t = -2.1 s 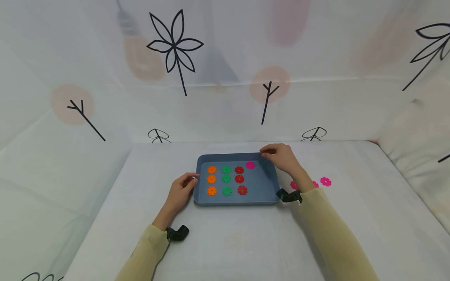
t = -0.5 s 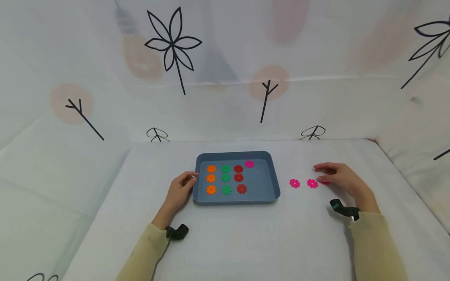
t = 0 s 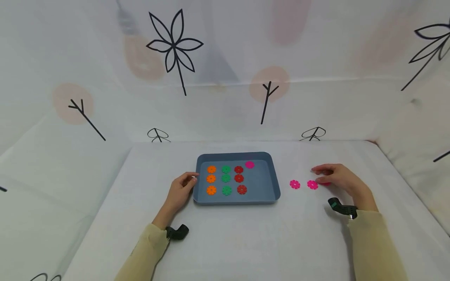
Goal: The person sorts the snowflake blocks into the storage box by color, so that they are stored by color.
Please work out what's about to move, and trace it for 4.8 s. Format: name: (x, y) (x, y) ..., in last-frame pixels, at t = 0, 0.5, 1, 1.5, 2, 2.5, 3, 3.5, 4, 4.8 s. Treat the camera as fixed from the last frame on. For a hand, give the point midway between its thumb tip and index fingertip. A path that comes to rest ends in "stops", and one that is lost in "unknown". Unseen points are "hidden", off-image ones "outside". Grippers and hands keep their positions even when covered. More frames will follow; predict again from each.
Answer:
pink snowflake block: (326, 183) (324, 180) (324, 179) (328, 178) (326, 178) (321, 169) (308, 166) (293, 163) (276, 162) (260, 162)
right hand: (321, 176) (323, 179) (325, 178) (327, 179) (331, 174) (331, 165) (318, 162) (303, 160) (283, 161) (266, 160)

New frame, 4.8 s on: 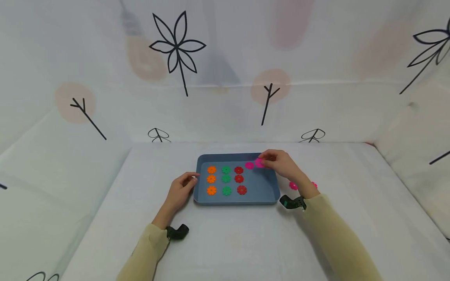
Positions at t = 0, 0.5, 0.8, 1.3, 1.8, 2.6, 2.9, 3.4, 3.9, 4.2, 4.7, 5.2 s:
pink snowflake block: (260, 163) (255, 163) (253, 167) (253, 170) (252, 173) stops
right hand: (267, 161) (262, 162) (262, 165) (262, 168) (261, 170) (261, 170) (261, 168) (275, 160) (306, 172) (319, 180) (320, 184) (320, 185)

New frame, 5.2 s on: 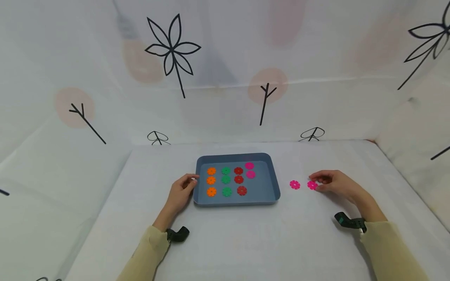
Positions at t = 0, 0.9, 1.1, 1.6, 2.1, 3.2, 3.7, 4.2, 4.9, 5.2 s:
pink snowflake block: (312, 184) (314, 183) (313, 183) (314, 181) (303, 177) (262, 171) (252, 174) (253, 177) (254, 180) (253, 181)
right hand: (320, 184) (321, 183) (321, 182) (322, 179) (312, 175) (269, 169) (260, 171) (261, 173) (261, 178) (261, 178)

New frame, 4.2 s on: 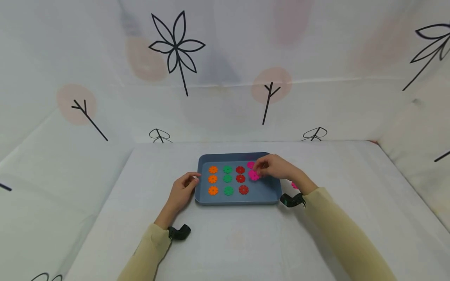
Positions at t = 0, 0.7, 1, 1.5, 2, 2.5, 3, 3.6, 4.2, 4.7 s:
right hand: (263, 173) (263, 177) (263, 178) (263, 178) (262, 177) (272, 166) (304, 173) (311, 181) (311, 183) (304, 185)

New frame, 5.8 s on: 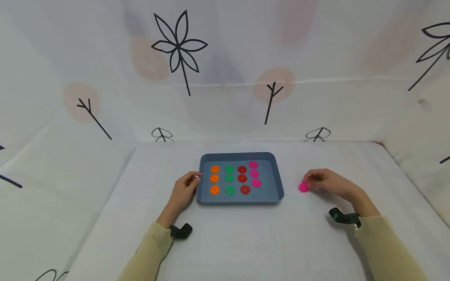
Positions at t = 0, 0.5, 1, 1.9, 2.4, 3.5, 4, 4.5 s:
pink snowflake block: (304, 187) (308, 183) (307, 180) (274, 173) (260, 179) (258, 188) (259, 192) (257, 195)
right hand: (312, 185) (317, 181) (315, 178) (283, 171) (268, 177) (267, 184) stops

